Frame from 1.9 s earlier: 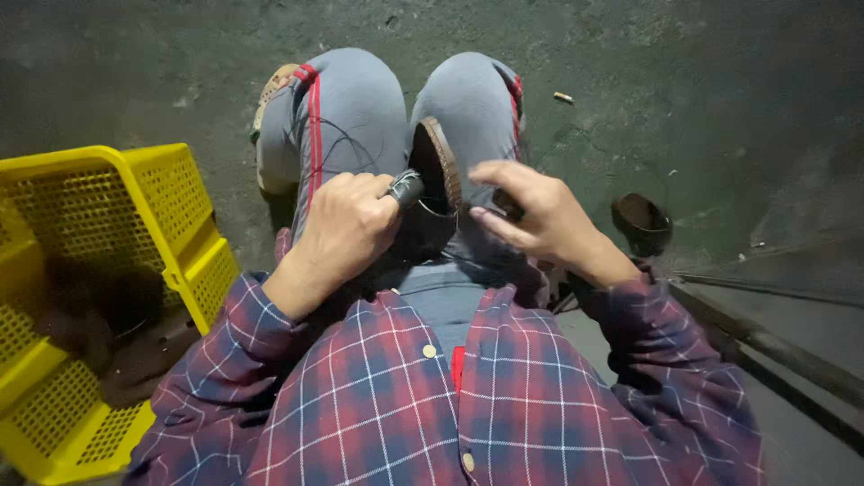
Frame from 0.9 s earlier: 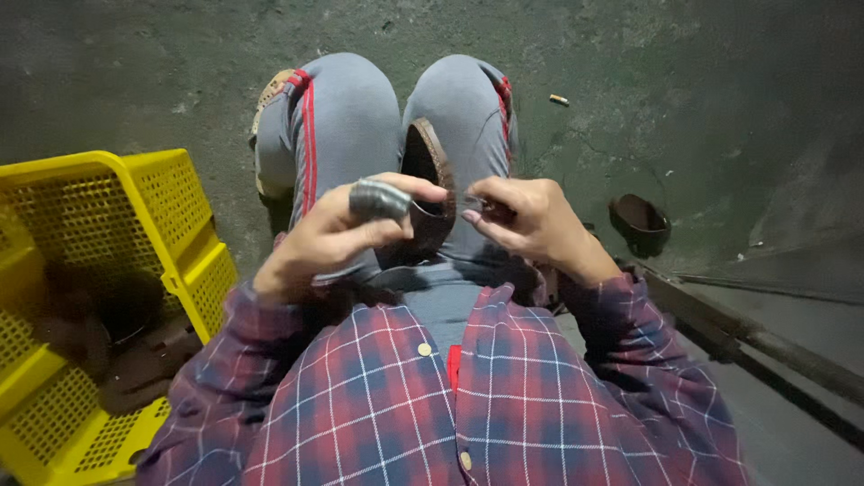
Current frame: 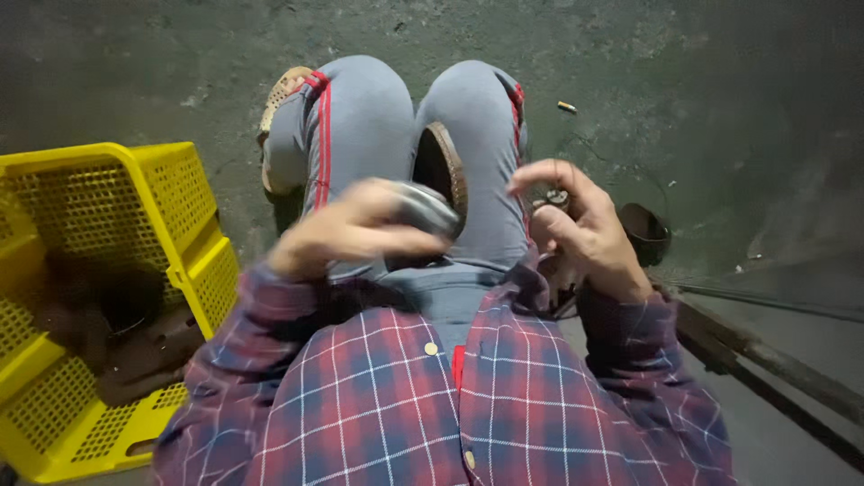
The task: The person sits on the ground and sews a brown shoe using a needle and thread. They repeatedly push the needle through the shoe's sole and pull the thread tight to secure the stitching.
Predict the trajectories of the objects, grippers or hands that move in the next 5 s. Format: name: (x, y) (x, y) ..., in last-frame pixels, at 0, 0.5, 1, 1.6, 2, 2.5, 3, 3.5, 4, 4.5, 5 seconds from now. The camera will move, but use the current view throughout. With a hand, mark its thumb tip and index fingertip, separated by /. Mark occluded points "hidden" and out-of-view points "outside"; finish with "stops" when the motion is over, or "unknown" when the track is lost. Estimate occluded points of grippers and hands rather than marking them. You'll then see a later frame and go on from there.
brown shoe: (437, 175) (437, 175) (432, 195) (438, 191) (441, 186) (438, 183) (445, 179) (452, 178) (445, 184) (444, 175) (440, 181)
sewing awl with wooden handle: (553, 200) (507, 220) (504, 214) (517, 200) (501, 190) (498, 195) (500, 200) (507, 201) (559, 234) (516, 244) (497, 235)
dark sewing thread: (493, 216) (432, 206) (439, 207) (448, 199) (446, 199) (438, 206) (449, 198) (456, 195) (481, 203) (465, 226) (451, 215)
left hand: (405, 221)/(413, 219) (120, 167)/(97, 173) (454, 174)/(453, 127) (473, 161)/(433, 132) (470, 157)/(435, 130) (402, 250)/(397, 243) (438, 194)/(444, 181) (450, 212)/(452, 172) (430, 184)/(419, 170) (442, 215)/(423, 219) (430, 217)/(430, 220)
right hand: (534, 208)/(515, 188) (497, 223)/(479, 195) (498, 225)/(470, 196) (527, 209)/(478, 187) (498, 199)/(470, 183) (491, 207)/(471, 193) (496, 206)/(469, 195) (504, 210)/(474, 189) (535, 253)/(519, 210) (483, 241)/(478, 233) (482, 240)/(473, 223)

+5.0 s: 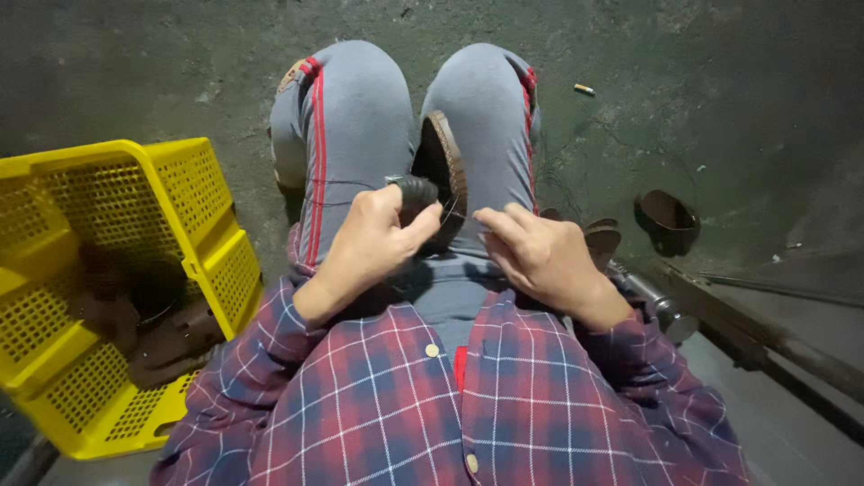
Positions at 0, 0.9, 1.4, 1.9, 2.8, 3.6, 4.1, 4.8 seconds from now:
brown shoe: (441, 175) (443, 180) (395, 240) (395, 240) (395, 240) (450, 196) stops
sewing awl with wooden handle: (499, 232) (840, 124) (505, 197) (452, 222) (569, 195) (532, 208) (538, 206) (522, 199)
dark sewing thread: (452, 211) (452, 191) (450, 197) hidden hidden (454, 204) (457, 207) (464, 203)
left hand: (431, 213)/(432, 216) (434, 199)/(428, 178) (365, 138)/(385, 157) (358, 62)/(347, 95) (93, 290)/(91, 268) (467, 176)/(450, 138) (466, 166)/(447, 134) (468, 171)/(445, 154)
right hand: (484, 237)/(474, 220) outside/(836, 109) (474, 206)/(484, 204) (423, 238)/(427, 238) (558, 140)/(551, 117) (524, 212)/(486, 198) (549, 225)/(494, 191) (510, 212)/(484, 199)

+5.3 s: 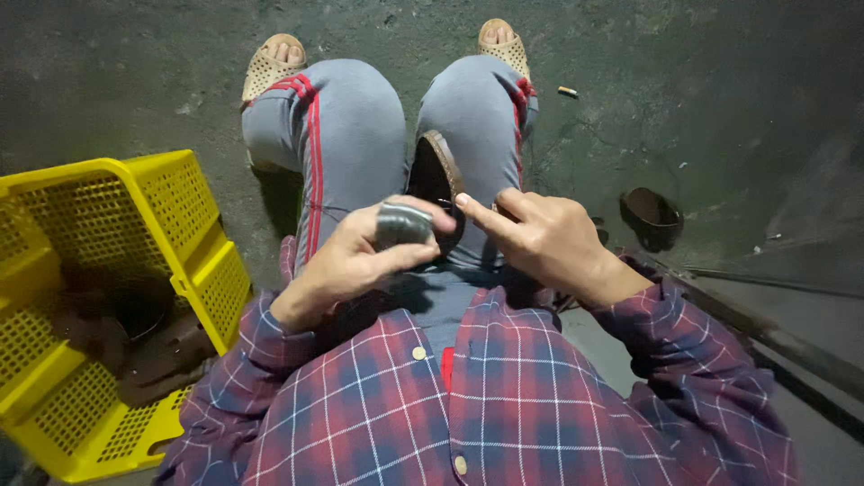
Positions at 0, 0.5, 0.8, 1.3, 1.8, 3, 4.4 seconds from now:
brown shoe: (436, 186) (438, 186) (450, 191) (439, 185) (437, 186) (432, 192) (415, 206)
sewing awl with wooden handle: (497, 209) (494, 207) (523, 209) (536, 235) (509, 252) hidden (553, 185)
dark sewing thread: (444, 204) (440, 204) (458, 210) (472, 218) (458, 242) (441, 216) (529, 154)
left hand: (437, 255)/(442, 251) (428, 214)/(434, 184) (441, 214)/(442, 172) (434, 217)/(417, 226) (428, 240)/(425, 239) (422, 212)/(419, 192) (211, 196)/(237, 206)
right hand: (491, 220)/(462, 205) (499, 218)/(461, 202) (529, 230)/(476, 204) (507, 248)/(491, 214) (473, 256)/(468, 254) unknown

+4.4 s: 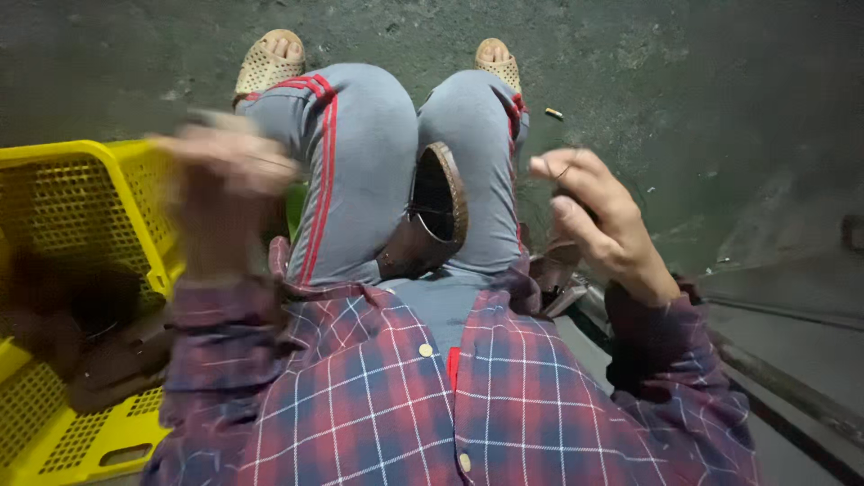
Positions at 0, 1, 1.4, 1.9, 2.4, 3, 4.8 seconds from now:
brown shoe: (432, 216) (442, 217) (445, 213) (451, 201) stops
sewing awl with wooden handle: (567, 205) (523, 223) (514, 210) (509, 210) (509, 219) (584, 234) (699, 180)
dark sewing thread: (551, 175) (449, 225) (448, 224) (456, 209) (458, 212) (498, 212) (466, 211)
left hand: (228, 194)/(254, 206) (461, 184)/(435, 164) (466, 181)/(442, 159) (442, 221)/(429, 221) (446, 218)/(446, 213) (453, 202)/(450, 177) (427, 225)/(439, 199)
right hand: (555, 206)/(535, 165) (522, 237)/(482, 209) (508, 224)/(477, 207) (496, 221)/(475, 207) (499, 227)/(475, 214) (577, 261)/(540, 214) (750, 127)/(720, 86)

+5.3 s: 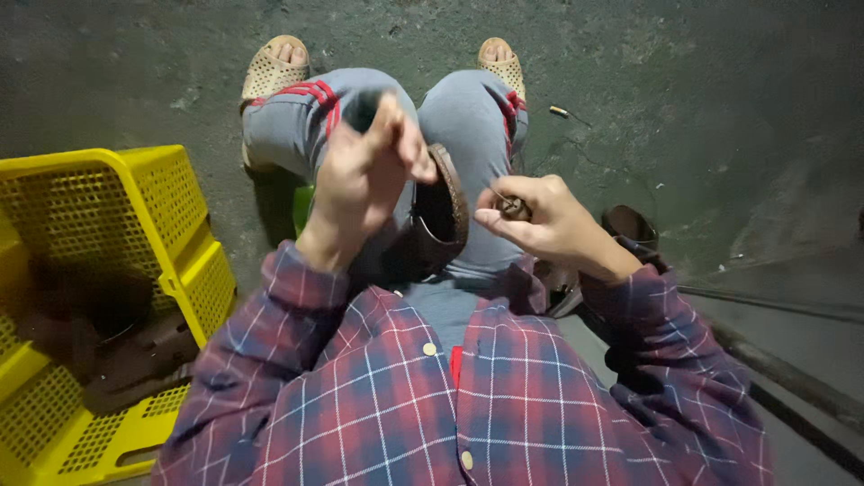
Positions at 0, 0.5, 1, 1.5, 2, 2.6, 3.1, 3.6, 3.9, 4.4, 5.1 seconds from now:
brown shoe: (435, 212) (435, 212) (435, 212) (443, 213) (444, 210) (459, 205) (435, 211) (438, 212) (439, 206) stops
sewing awl with wooden handle: (512, 207) (519, 198) (519, 210) (523, 210) (518, 199) (522, 210) (496, 233) (496, 227) (494, 226) (491, 221) (556, 242)
dark sewing thread: (470, 209) (472, 212) (395, 203) (444, 220) (451, 215) (461, 217) (435, 236) (419, 200) (337, 229) stops
left hand: (391, 109)/(403, 125) (459, 129)/(457, 148) (237, 167)/(200, 184) (456, 189)/(428, 171) (466, 177)/(436, 160) (441, 281)/(438, 203) (387, 247)/(388, 246) (324, 281)/(317, 267) (431, 237)/(428, 244) (440, 245)/(446, 236) (432, 205)/(428, 187)
right hand: (477, 217)/(484, 219) (481, 217)/(489, 221) (510, 225)/(480, 205) (525, 224)/(481, 205) (524, 222)/(480, 193) (512, 218)/(492, 206) (489, 236)/(472, 224) (495, 231)/(469, 217) (490, 230)/(464, 215) (486, 227)/(461, 215) (558, 250)/(517, 229)

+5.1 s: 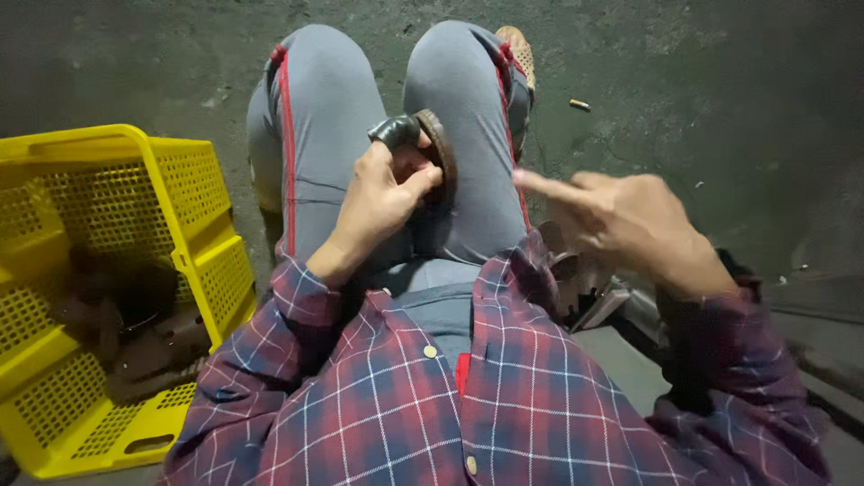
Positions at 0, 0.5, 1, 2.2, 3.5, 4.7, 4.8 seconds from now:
sewing awl with wooden handle: (560, 193) (518, 203) (488, 214) (759, 147) (499, 179) stops
dark sewing thread: (331, 185) (331, 190) (337, 190) (335, 151) (443, 186) (356, 178) (392, 179)
left hand: (429, 166)/(425, 148) (437, 190)/(423, 197) (437, 196)/(428, 206) (432, 184)/(428, 163) (426, 156)/(434, 177) (241, 119)/(219, 110) (355, 139)/(348, 119)
right hand: (564, 204)/(515, 179) (481, 201)/(481, 194) (473, 227)/(467, 209) (833, 80)/(807, 77) (462, 189)/(463, 185) (497, 189)/(464, 173) (500, 191)/(465, 173)

